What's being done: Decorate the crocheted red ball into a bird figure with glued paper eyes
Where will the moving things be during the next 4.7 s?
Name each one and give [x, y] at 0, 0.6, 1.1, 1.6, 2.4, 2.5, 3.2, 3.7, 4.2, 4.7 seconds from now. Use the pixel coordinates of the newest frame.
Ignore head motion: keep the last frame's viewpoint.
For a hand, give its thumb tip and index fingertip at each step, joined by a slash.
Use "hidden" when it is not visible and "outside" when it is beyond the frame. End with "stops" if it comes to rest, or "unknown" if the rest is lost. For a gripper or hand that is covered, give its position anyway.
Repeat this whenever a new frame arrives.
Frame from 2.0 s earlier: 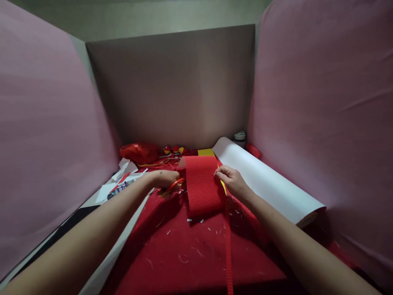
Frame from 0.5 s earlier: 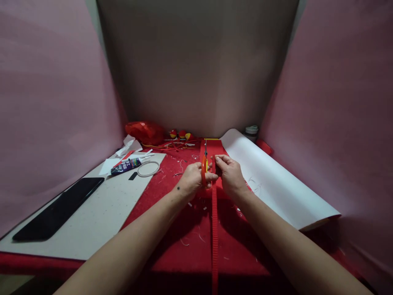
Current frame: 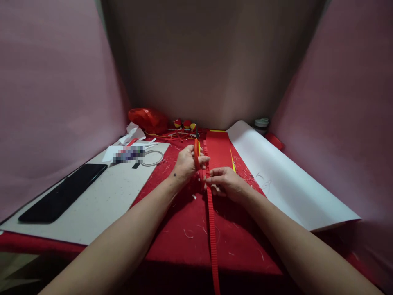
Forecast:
orange-handled scissors: [198, 149] [197, 149] [189, 141] [184, 142] [198, 152] [198, 153] [195, 152] [203, 156] [206, 164] [205, 161]
red corrugated paper strip with white back: [211, 205] [217, 196] [213, 194] [211, 198] [214, 189] [210, 190] [212, 174] [222, 163] [233, 156] [225, 159]
left hand: [212, 159]/[202, 155] [210, 159]/[202, 155] [203, 153]/[193, 149] [197, 151]/[190, 147] [210, 160]/[209, 160] [210, 160]/[208, 160] [207, 161]/[200, 158] [214, 171]/[204, 167] [207, 180]/[203, 174] [206, 178]/[203, 171]
right hand: [205, 180]/[208, 182] [207, 177]/[206, 180] [207, 189]/[206, 186] [207, 194]/[206, 188] [210, 183]/[205, 178] [209, 180]/[205, 178] [213, 170]/[207, 170] [223, 160]/[220, 158] [233, 155]/[232, 151] [216, 167]/[219, 167]

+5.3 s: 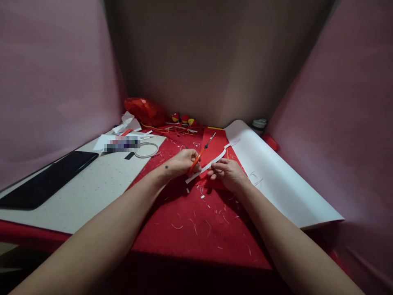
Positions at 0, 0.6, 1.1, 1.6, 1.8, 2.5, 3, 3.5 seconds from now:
orange-handled scissors: [200, 155] [198, 154] [203, 156] [201, 166] stops
red corrugated paper strip with white back: [220, 157] [225, 155] [228, 152] stops
left hand: [199, 170]/[196, 164] [196, 171]/[195, 169] [199, 171]/[194, 167] [198, 179]/[192, 175] [198, 175]/[192, 172] [195, 177]/[193, 172] [196, 182]/[193, 176] [196, 178]/[192, 175]
right hand: [211, 165]/[214, 164] [216, 162]/[220, 162] [217, 159]/[220, 160] [219, 156]/[222, 156] [219, 156]/[222, 156] [220, 157]/[222, 157] [218, 159]/[219, 159] [215, 160]/[218, 160]

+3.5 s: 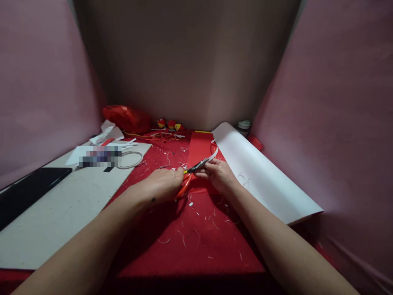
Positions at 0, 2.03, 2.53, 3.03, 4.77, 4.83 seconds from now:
right hand: [202, 165]/[204, 164] [205, 161]/[210, 161] [210, 159]/[215, 159] [206, 161]/[209, 160] stops

